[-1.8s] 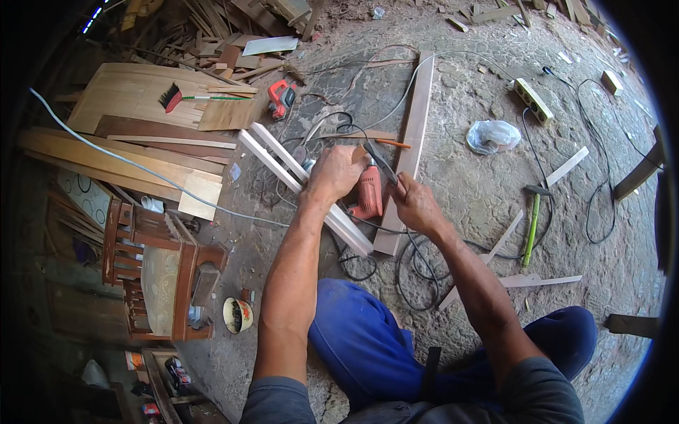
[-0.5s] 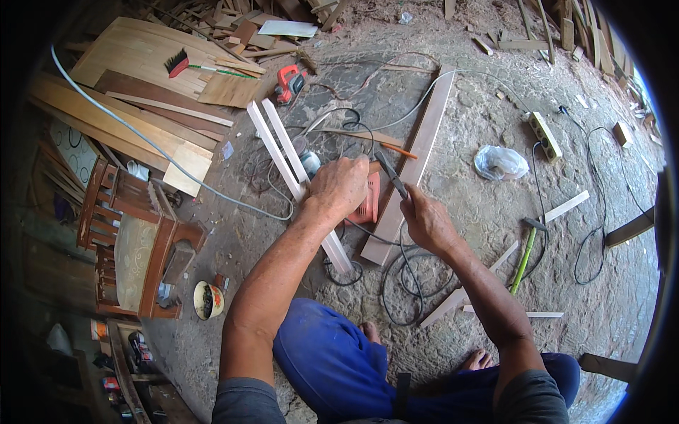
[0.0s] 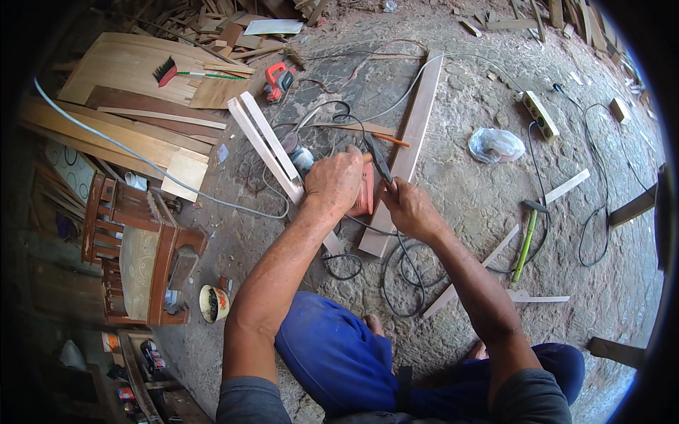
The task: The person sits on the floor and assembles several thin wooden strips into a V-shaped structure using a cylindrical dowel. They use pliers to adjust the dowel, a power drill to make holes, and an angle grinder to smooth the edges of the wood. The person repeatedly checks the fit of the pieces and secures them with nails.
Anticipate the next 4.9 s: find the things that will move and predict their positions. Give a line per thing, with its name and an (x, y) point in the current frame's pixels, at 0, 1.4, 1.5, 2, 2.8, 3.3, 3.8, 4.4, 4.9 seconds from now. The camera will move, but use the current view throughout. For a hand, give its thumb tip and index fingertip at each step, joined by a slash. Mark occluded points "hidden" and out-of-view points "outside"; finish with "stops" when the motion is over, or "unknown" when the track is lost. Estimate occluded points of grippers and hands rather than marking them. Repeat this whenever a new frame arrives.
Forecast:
pliers with reddish handles: (384, 170) (386, 184) (386, 183) (398, 183) (379, 233) (382, 269) (406, 207) (389, 215) (373, 217)
V-shaped wooden strip assembly with dowel: (294, 184) (300, 188) (295, 182) (315, 204) (329, 221) (345, 257) (329, 219) (314, 230) (307, 231)
left hand: (354, 165)/(348, 164) (357, 170)/(355, 167) (352, 170)/(351, 164) (375, 171)/(374, 171) (354, 224)/(338, 201) (370, 242)/(369, 241) (321, 223)/(309, 203) (372, 204)/(366, 202) (360, 224)/(358, 215)
right hand: (385, 196)/(391, 195) (399, 204)/(402, 196) (401, 205)/(399, 197) (407, 211)/(403, 201) (360, 268)/(364, 252) (359, 291)/(365, 286) (405, 233)/(407, 227) (397, 225)/(408, 220) (391, 224)/(401, 209)

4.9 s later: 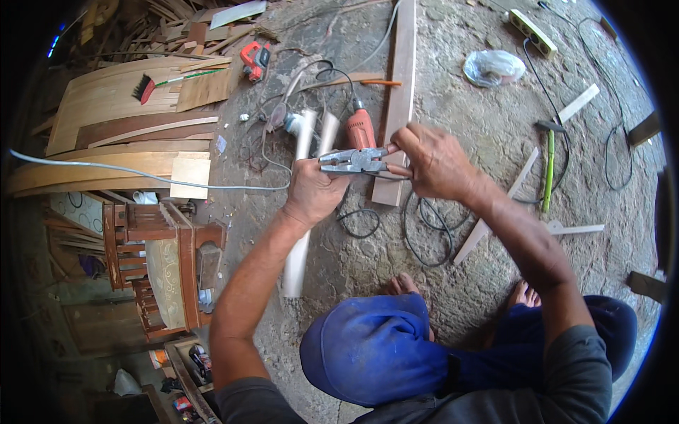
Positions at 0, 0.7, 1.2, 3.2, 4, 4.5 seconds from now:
pliers with reddish handles: (373, 162) (375, 152) (381, 156) (381, 169) (388, 173) (374, 166)
V-shaped wooden strip assembly with dowel: (304, 193) (303, 168) (311, 170) (300, 180) (307, 187) (282, 158)
left hand: (360, 173)/(356, 163) (350, 140)/(353, 130) (359, 154)/(363, 148) (353, 166)/(358, 156) (365, 186)/(364, 172) (344, 160)/(348, 152)
right hand: (395, 166)/(401, 147) (389, 170)/(400, 150) (381, 173)/(399, 152) (389, 176)/(403, 154) (402, 175)/(414, 153) (377, 190)/(397, 166)

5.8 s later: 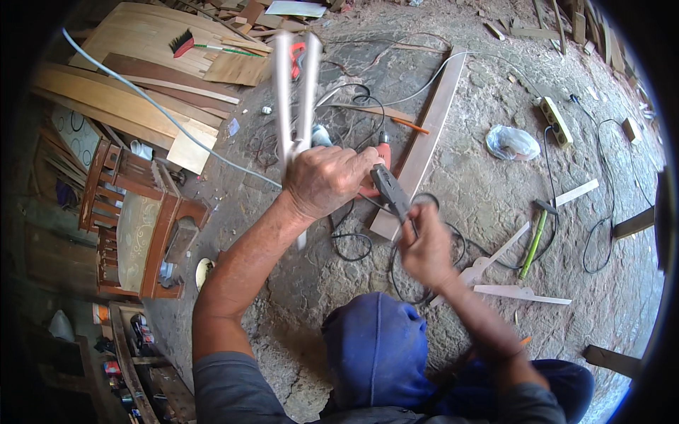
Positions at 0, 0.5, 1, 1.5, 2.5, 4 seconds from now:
pliers with reddish handles: (399, 201) (438, 209) (434, 213) (407, 199) (408, 232) (531, 210)
V-shaped wooden strip assembly with dowel: (296, 151) (318, 172) (311, 151) (292, 138) (294, 168) (387, 103)
left hand: (363, 181)/(366, 175) (392, 198)/(392, 195) (398, 181)/(394, 172) (362, 169)/(366, 160) (346, 198)/(345, 189) (360, 71)/(394, 92)
right hand: (400, 223)/(412, 208) (452, 201)/(459, 188) (433, 217)/(442, 202) (395, 231)/(404, 215) (388, 250)/(397, 242) (380, 155)/(399, 110)

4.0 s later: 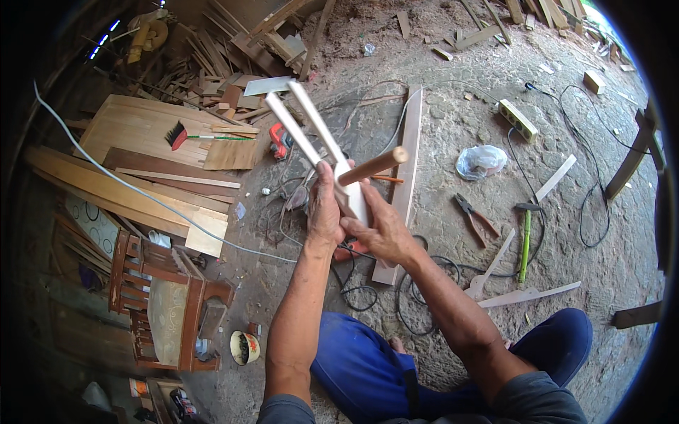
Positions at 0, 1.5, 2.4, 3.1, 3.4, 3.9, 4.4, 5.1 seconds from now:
V-shaped wooden strip assembly with dowel: (344, 180) (371, 185) (370, 184) (367, 182) (368, 182) (367, 180) (371, 181) (384, 190)
tapered wooden strip with rounded hub: (480, 282) (466, 180) (457, 171) (457, 176) (458, 175) (458, 174) (461, 173) (462, 180)
left hand: (314, 163)/(349, 168) (362, 161)/(379, 165) (363, 160)/(377, 168) (367, 157)/(372, 167) (370, 159)/(374, 170) (371, 158)/(376, 170) (376, 162)/(380, 170) (383, 167)/(393, 182)
right hand: (348, 224)/(356, 182) (464, 172)/(468, 143) (454, 183)/(455, 152) (466, 175)/(449, 157) (465, 177)/(449, 155) (457, 176)/(452, 155) (459, 177)/(456, 156) (460, 182)/(459, 178)

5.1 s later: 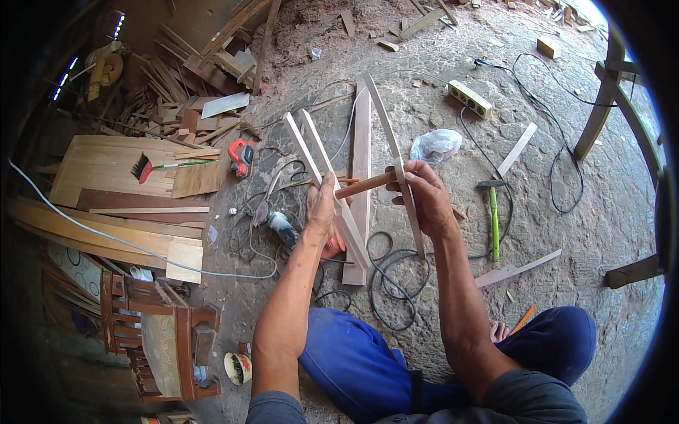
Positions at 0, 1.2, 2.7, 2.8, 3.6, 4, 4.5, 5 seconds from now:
V-shaped wooden strip assembly with dowel: (333, 194) (338, 189) (354, 260) stops
tapered wooden strip with rounded hub: (400, 172) (415, 165) (402, 241) stops
left hand: (328, 172)/(342, 184) (311, 164)/(344, 160) (374, 263)/(362, 246) (378, 261)/(373, 250) (393, 237)/(409, 230) (399, 236)/(407, 233) stops
right hand: (406, 173)/(405, 169) (417, 166)/(416, 162) (408, 245)/(404, 238) (408, 246)/(404, 239) (408, 240)/(404, 235) (416, 235)/(416, 233) (521, 276)/(514, 269) (517, 264)/(515, 261)

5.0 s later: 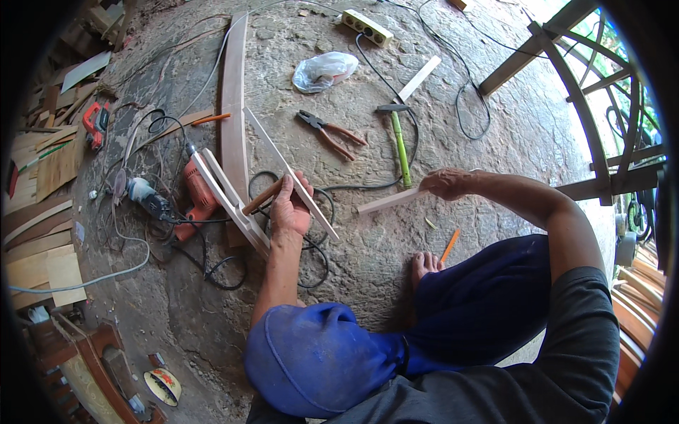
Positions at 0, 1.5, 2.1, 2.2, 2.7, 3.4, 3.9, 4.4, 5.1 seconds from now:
tapered wooden strip with rounded hub: (294, 178) (294, 179) (298, 179) (296, 177) (296, 176) (293, 175) (290, 173) (289, 180) (307, 184)
tapered wooden strip with rounded hub: (424, 191) (402, 164) (386, 160) (383, 160) (363, 113) (314, 150) (301, 163) (298, 169) (316, 168)
left hand: (284, 176)/(291, 172) (284, 177)/(292, 173) (289, 176)/(296, 175) (288, 176)/(295, 174) (287, 178)/(293, 173) (280, 177)/(296, 169) (308, 186)/(299, 165) (302, 182)/(295, 170) (304, 186)/(307, 172)
right hand: (427, 191)/(422, 189) (407, 166)/(394, 160) (395, 167)/(384, 153) (393, 158)/(381, 154) (352, 130)/(344, 121) (308, 145)/(304, 141) (301, 163)/(302, 150) (316, 181)/(320, 164) (324, 190)/(329, 177)

